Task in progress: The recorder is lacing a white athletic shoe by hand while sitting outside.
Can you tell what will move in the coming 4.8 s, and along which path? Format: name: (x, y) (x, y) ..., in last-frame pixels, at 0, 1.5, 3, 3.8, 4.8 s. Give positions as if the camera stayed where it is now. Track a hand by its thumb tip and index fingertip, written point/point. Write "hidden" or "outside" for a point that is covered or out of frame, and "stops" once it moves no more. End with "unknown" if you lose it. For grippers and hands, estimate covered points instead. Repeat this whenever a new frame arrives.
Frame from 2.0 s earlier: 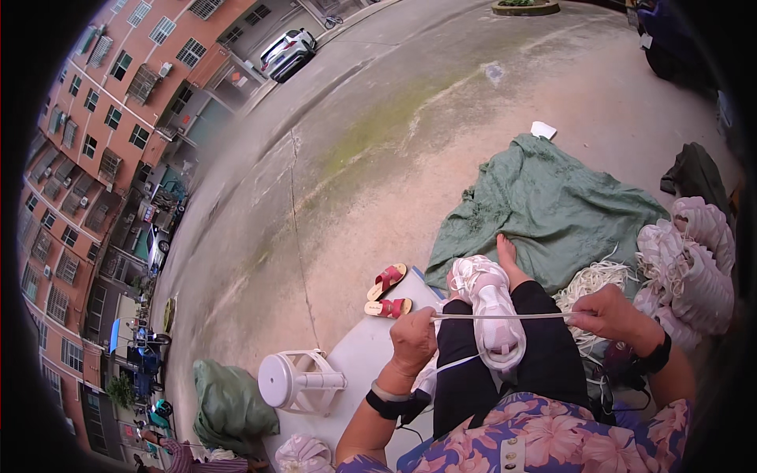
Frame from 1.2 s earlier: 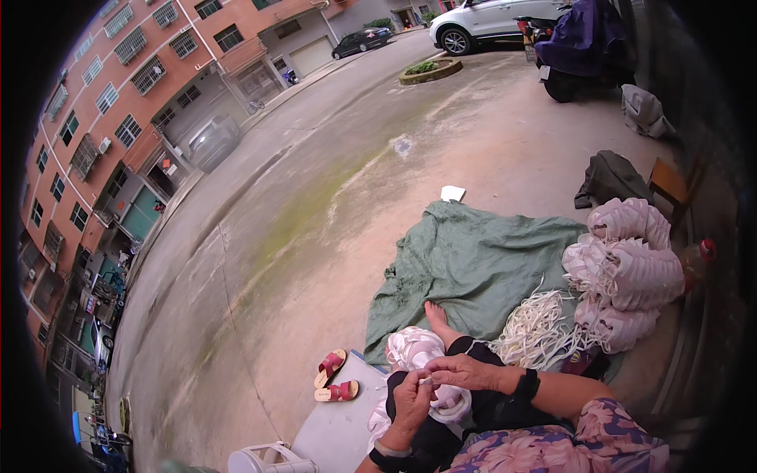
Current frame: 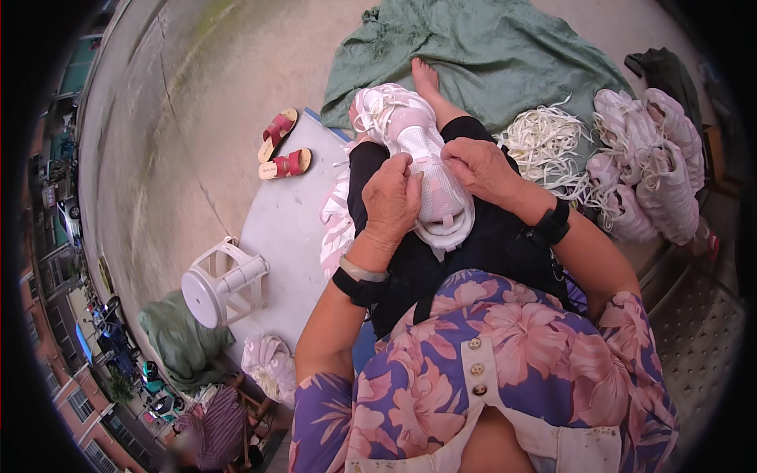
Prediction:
left hand: (418, 175)/(408, 163) (416, 166)/(406, 164) (411, 171)/(410, 161) (414, 166)/(412, 160) (326, 219)/(316, 209)
right hand: (451, 162)/(447, 157) (437, 158)/(438, 156) (440, 154)/(442, 151) (429, 162)/(432, 163) (462, 160)/(456, 150)

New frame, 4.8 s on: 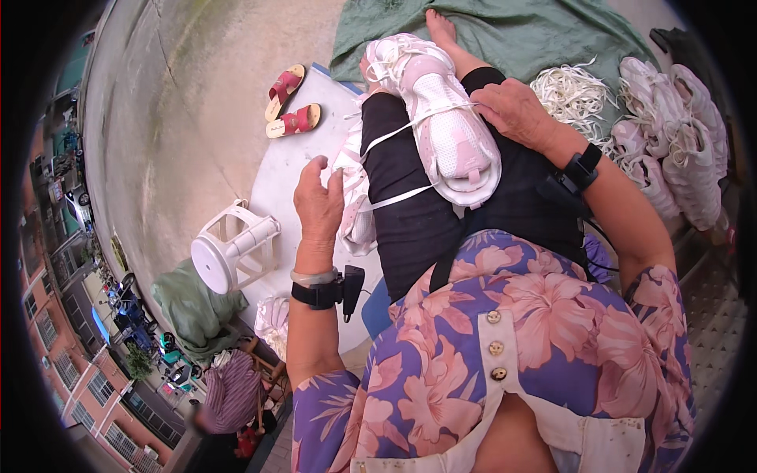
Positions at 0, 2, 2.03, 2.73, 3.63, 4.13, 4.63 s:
white flat shoelace: (428, 114) (470, 118) (472, 117) (463, 120) (445, 130) (442, 106) (441, 109)
left hand: (336, 172)/(325, 162) (106, 250)/(103, 245) (105, 253)/(103, 248) (114, 280)/(118, 275) (127, 279)/(134, 286) (398, 122)/(403, 136) (414, 122)/(416, 124)
right hand: (482, 109)/(475, 98) (677, 111)/(671, 106) (678, 110)/(673, 105) (671, 96)/(664, 98) (681, 49)/(684, 51) (484, 96)/(487, 112) (463, 90)/(461, 93)

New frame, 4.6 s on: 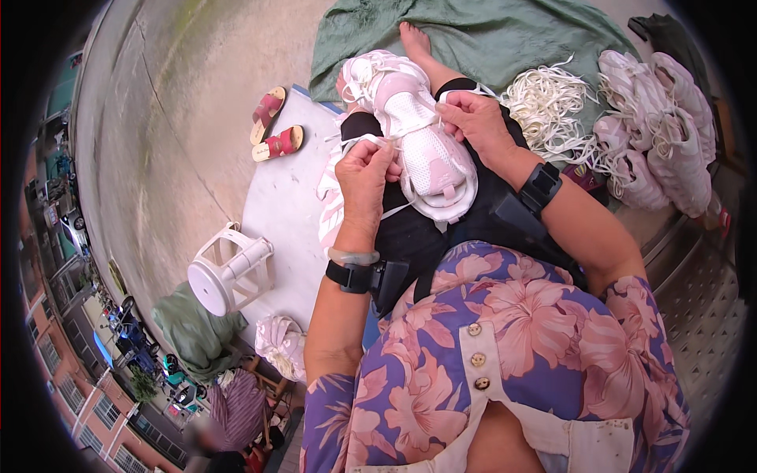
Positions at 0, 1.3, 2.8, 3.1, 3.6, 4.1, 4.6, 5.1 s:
white flat shoelace: (416, 128) (410, 130) (419, 128) (416, 129) (418, 133) (414, 137) (408, 138) (405, 143)
left hand: (389, 144)/(392, 145) (384, 137)/(381, 147) (395, 127)/(389, 129) (394, 130)/(382, 133) (406, 156)/(394, 149) (391, 160)/(388, 153) (393, 156)/(393, 147) (394, 159)/(395, 137)
right hand: (438, 106)/(436, 109) (435, 120)/(442, 110) (436, 136)/(445, 113) (437, 130)/(447, 129) (452, 139)/(449, 136) (415, 153)/(437, 131) (417, 142)/(423, 116) (413, 166)/(418, 155)

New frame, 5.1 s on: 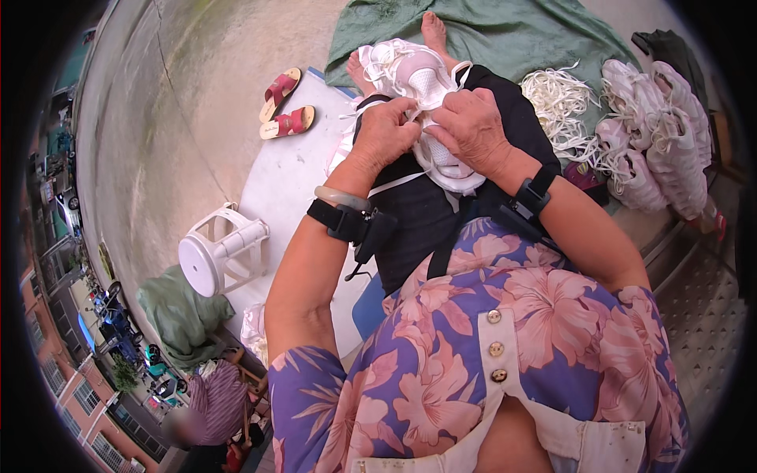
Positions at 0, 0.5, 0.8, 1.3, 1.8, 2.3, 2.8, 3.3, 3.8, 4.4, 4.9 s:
white flat shoelace: (426, 110) (412, 111) (450, 122) (451, 119) (441, 120) (452, 137) (458, 146) (461, 156) (434, 112) (425, 114) (430, 110)
left hand: (413, 126)/(414, 107) (412, 125)/(409, 103) (411, 126)/(396, 95) (410, 103)/(404, 94) (408, 96)/(403, 89) (402, 86)/(404, 79) (410, 98)/(401, 95) (433, 118)/(428, 108) (388, 167)/(384, 162) (338, 211)/(332, 208) (417, 139)/(405, 139)
right hand: (433, 131)/(439, 119) (424, 119)/(431, 118) (561, 177)/(572, 182) (560, 162)/(563, 151) (478, 139)/(473, 125) (560, 232)/(563, 229) (527, 169)/(529, 157) (452, 123)/(441, 108) (461, 129)/(466, 111) (452, 98)/(459, 98) (443, 91)/(439, 90)

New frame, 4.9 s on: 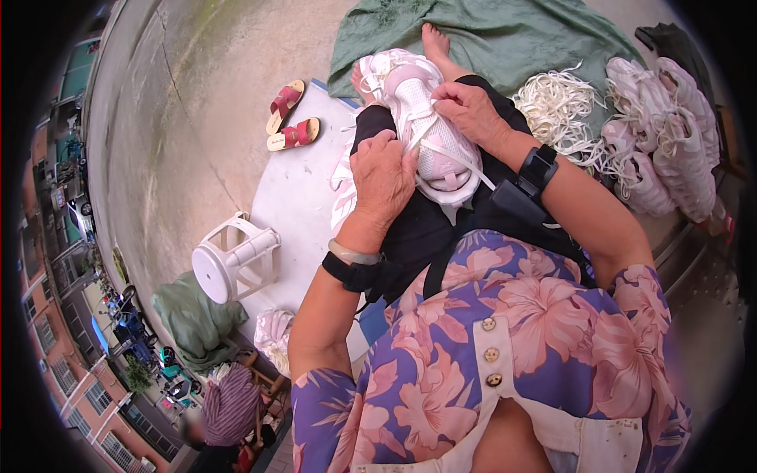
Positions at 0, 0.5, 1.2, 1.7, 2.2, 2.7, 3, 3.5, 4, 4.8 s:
white flat shoelace: (426, 125) (430, 137) (439, 152) (466, 289) (430, 129) (426, 172) (454, 155) (454, 169) (463, 137) (446, 184)
white and pink athletic shoe: (434, 136) (433, 140) (442, 174) (442, 174) (442, 174) (442, 174) (442, 174) (442, 174) (442, 174) (439, 140)
left hand: (413, 155)/(402, 155) (428, 175)/(417, 178) (433, 246)/(435, 220) outside outside (364, 222)/(381, 193) (447, 158)/(441, 111) (448, 159)/(423, 106) (483, 172)/(478, 120) (510, 282)/(494, 273)
right hand: (439, 105)/(436, 103) (428, 97)/(433, 53) (488, 199)/(484, 165) (599, 194)/(568, 168) (420, 31)/(421, 25) (606, 58)/(585, 65) (465, 139)/(455, 137) (453, 141)/(444, 148) (496, 83)/(489, 75) (433, 118)/(434, 113)

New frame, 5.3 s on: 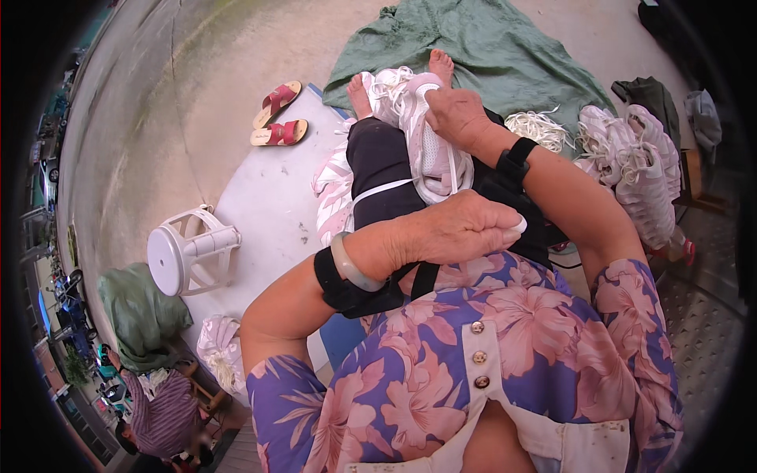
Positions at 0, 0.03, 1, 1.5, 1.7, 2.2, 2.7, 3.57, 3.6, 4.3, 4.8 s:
white flat shoelace: (452, 166) (453, 165) (453, 168) (451, 164) (456, 165) (455, 170) (449, 171) (445, 168) (446, 168) (445, 169) (427, 173)
white and pink athletic shoe: (435, 144) (436, 144) (436, 152) (433, 152) (436, 151) (436, 155) (433, 152) (422, 152) stops
left hand: (518, 240)/(498, 242) (519, 239)/(498, 242) (524, 260)/(510, 257) (497, 282)/(510, 275) (499, 283)/(517, 274) (496, 286)/(512, 276) (487, 295)/(503, 281) (489, 279)/(507, 270) (490, 279)/(508, 269) (490, 272)/(507, 261) unknown
right hand: (429, 115)/(435, 112) (432, 111)/(439, 109) (422, 108)/(420, 107) (419, 98)/(412, 96) (427, 93)/(421, 90) (419, 112)/(420, 112) (435, 94)/(434, 88) (444, 115)/(441, 108) (444, 115)/(440, 108) (448, 112)/(444, 109) (435, 117)/(436, 112)

